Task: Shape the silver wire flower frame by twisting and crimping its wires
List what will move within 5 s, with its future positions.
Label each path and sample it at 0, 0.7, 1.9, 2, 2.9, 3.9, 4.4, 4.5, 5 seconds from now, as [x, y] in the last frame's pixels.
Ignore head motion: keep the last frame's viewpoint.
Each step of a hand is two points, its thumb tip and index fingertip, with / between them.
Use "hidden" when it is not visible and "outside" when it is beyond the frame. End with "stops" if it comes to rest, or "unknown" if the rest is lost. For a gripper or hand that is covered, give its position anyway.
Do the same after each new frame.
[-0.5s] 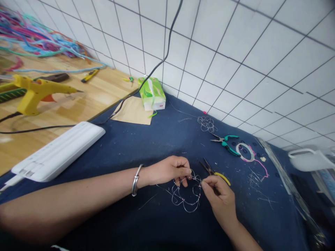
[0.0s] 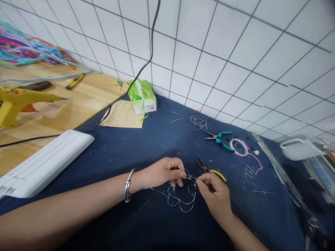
left hand: [187, 173]/[186, 177] [188, 178]/[188, 178] [188, 180]/[188, 181] [187, 180]/[189, 181] [188, 181]/[189, 182] [184, 181]/[186, 180] [182, 180]/[183, 180] stops
right hand: [199, 183]/[199, 184] [202, 184]/[200, 186] [204, 188]/[203, 190] [204, 188]/[203, 189] [202, 188]/[201, 189] [201, 190]/[201, 190] [197, 194]/[194, 193] [197, 195]/[194, 193] [194, 194]/[191, 194]

